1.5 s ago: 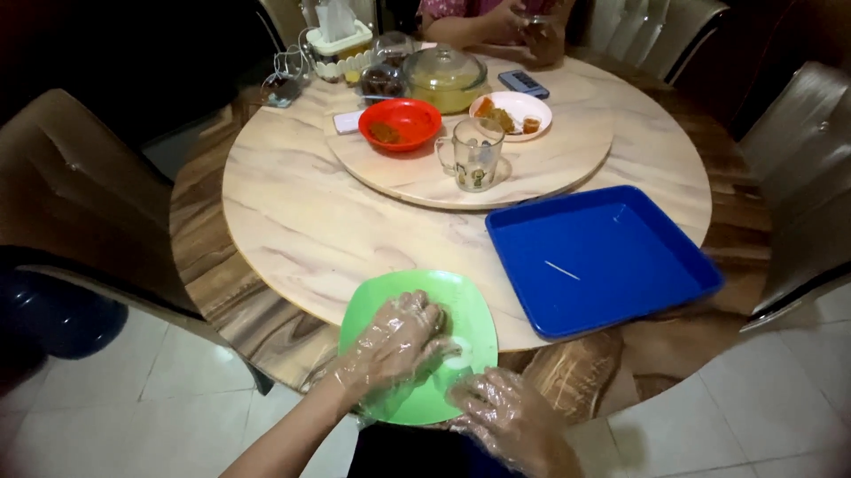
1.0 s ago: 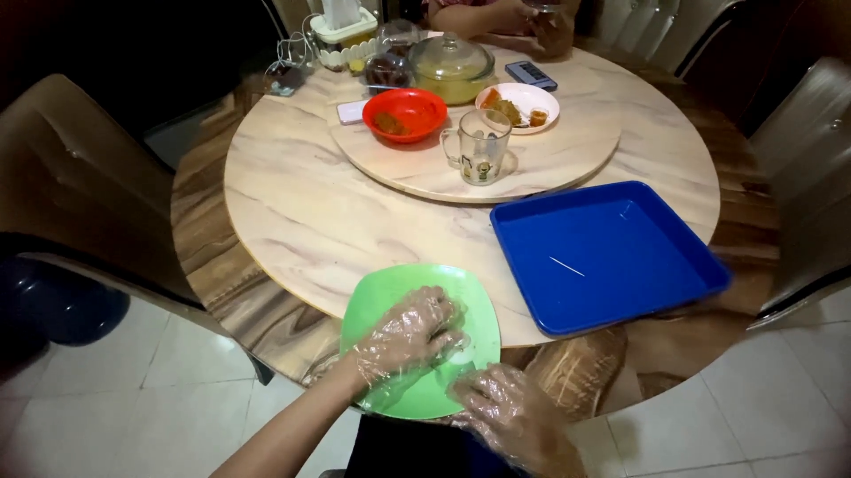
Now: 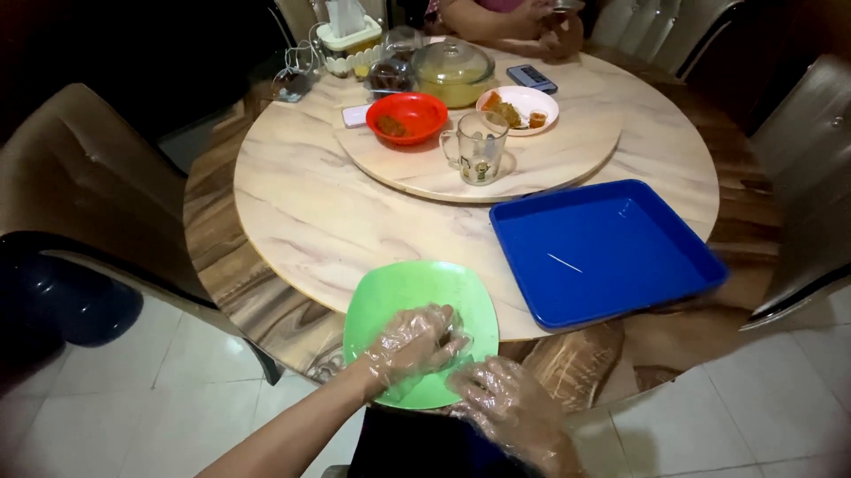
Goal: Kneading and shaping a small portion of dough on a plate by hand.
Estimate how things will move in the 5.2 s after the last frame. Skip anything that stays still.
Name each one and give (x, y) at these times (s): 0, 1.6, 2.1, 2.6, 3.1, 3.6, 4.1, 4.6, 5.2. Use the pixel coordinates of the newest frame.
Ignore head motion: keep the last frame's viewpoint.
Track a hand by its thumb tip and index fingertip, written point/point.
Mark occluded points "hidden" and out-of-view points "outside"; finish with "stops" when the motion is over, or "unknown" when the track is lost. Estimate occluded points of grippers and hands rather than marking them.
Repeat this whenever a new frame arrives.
brown lump of dough: (445, 332) (434, 345) (442, 336) (440, 310) (450, 324) (440, 330) (442, 334) (449, 318) (445, 312)
left hand: (465, 337)/(448, 335) (444, 357)/(472, 335) (456, 340)/(445, 352) (448, 335)/(434, 302) (478, 342)/(442, 347) (467, 337)/(435, 339) (451, 352)/(450, 338) (455, 323)/(444, 331) (459, 333)/(450, 308)
right hand: (455, 401)/(452, 380) (515, 360)/(496, 330) (501, 361)/(457, 340) (501, 362)/(458, 340) (499, 357)/(456, 341) (501, 360)/(450, 334) (499, 359)/(461, 339) (503, 365)/(459, 334) (484, 367)/(453, 340)

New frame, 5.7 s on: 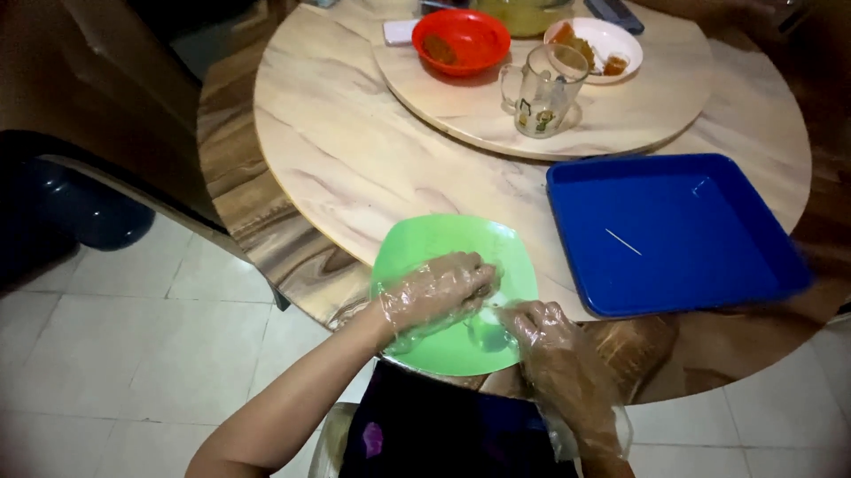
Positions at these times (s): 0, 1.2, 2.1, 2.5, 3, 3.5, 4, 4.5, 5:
brown lump of dough: (487, 283) (440, 284) (450, 269) (439, 276) (467, 281) (453, 273) (454, 304) (493, 266) (452, 289)
left hand: (496, 279)/(491, 292) (486, 190)/(481, 203) (469, 221)/(486, 207) (465, 219)/(481, 209) (464, 222)/(476, 210) (461, 216)/(475, 206) (463, 217)/(477, 206) (466, 221)/(480, 203) (465, 225)/(482, 208)
right hand: (529, 339)/(498, 312) (439, 314)/(437, 284) (447, 307)/(450, 263) (429, 317)/(431, 279) (442, 293)/(452, 277) (441, 286)/(431, 266) (440, 317)/(445, 307) (455, 277)/(478, 282) (429, 314)/(431, 282)

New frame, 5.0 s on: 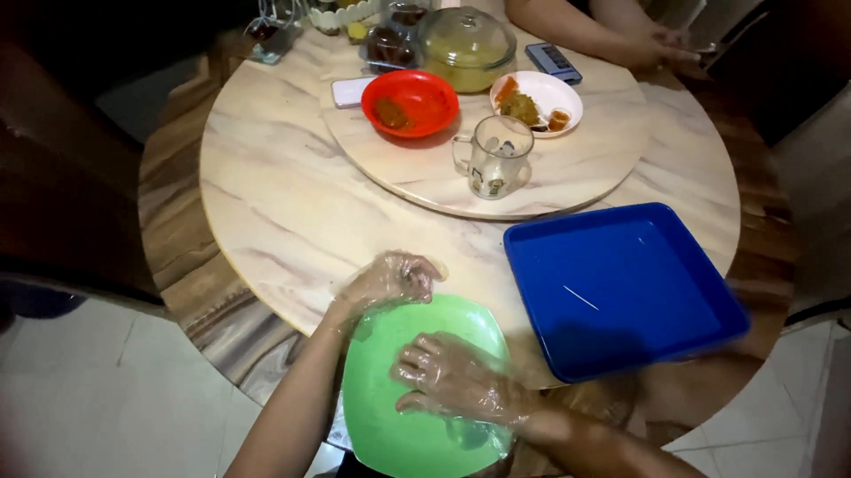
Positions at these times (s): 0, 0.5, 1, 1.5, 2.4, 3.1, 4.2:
brown lump of dough: (415, 373) (443, 369) (438, 369) (439, 376) (432, 384) (447, 374) (438, 374)
right hand: (394, 403)/(394, 367) (408, 375)/(433, 381) (430, 391)/(428, 378) (416, 396)/(429, 373) (411, 434)/(413, 379) (412, 396)/(439, 379) (405, 409)/(421, 367)

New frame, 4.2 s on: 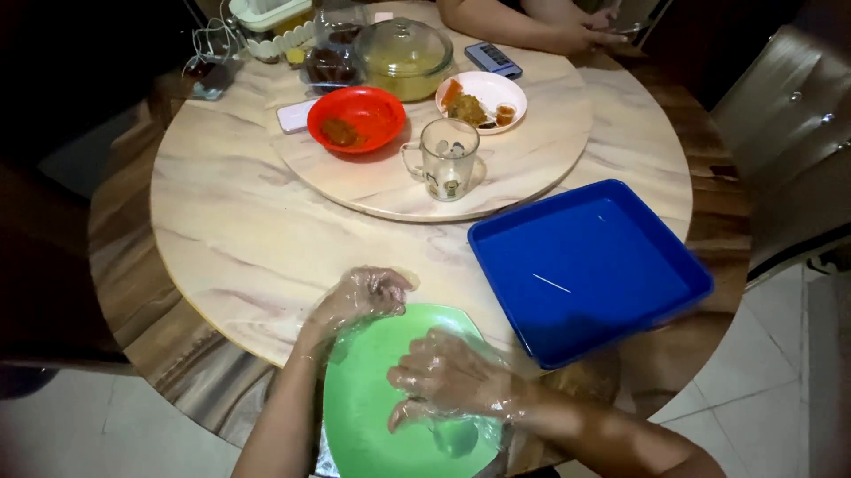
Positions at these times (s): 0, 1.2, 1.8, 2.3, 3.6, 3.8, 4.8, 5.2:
brown lump of dough: (418, 385) (402, 381) (390, 394) hidden (437, 379) (434, 373) (441, 371) (432, 391)
right hand: (387, 427)/(400, 381) (409, 419)/(400, 373) (440, 402)/(418, 395) (444, 387)/(432, 384) (409, 384)/(427, 395) (403, 397)/(422, 380) (410, 389)/(428, 392) (409, 398)/(418, 370)

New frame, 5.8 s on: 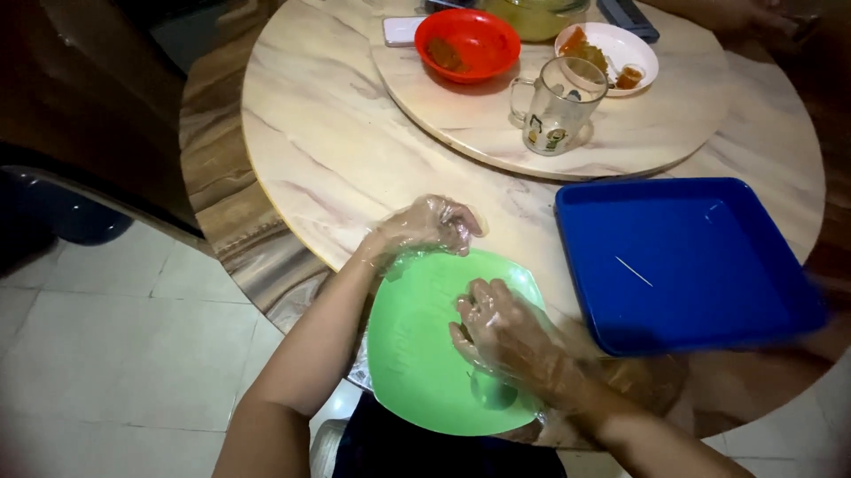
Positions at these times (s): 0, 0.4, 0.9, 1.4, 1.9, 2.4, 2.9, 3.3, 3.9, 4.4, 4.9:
brown lump of dough: (479, 332) (469, 327) (456, 339) (447, 339) (467, 338) (445, 354) (462, 369) (450, 343) (458, 356) (451, 346) (449, 353)
right hand: (448, 322)/(460, 302) (451, 315)/(464, 326) (421, 364)/(447, 319) (413, 348)/(441, 334) (436, 329)/(458, 336) (410, 377)/(427, 333) (437, 354)/(455, 370) (422, 365)/(437, 325) (435, 347)/(457, 358) (429, 367)/(447, 330) (421, 354)/(445, 345)

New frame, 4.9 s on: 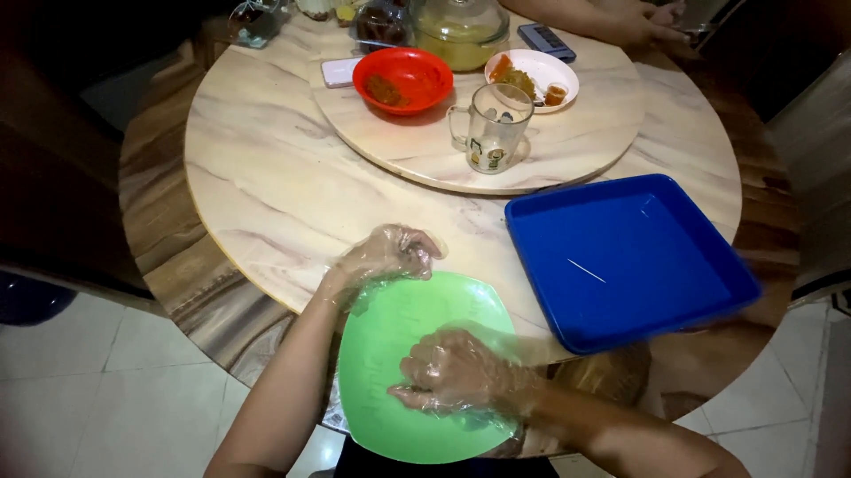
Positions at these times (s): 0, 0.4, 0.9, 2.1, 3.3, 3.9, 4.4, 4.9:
brown lump of dough: (423, 381) (435, 372) (409, 373) (412, 382) (408, 399) (417, 367) (406, 403) (412, 387)
right hand: (395, 388)/(419, 374) (405, 368)/(441, 370) (390, 395)/(402, 359) (399, 417)/(394, 361) (396, 425)/(402, 379) (405, 395)/(417, 365) (397, 437)/(400, 381) (403, 398)/(415, 393)

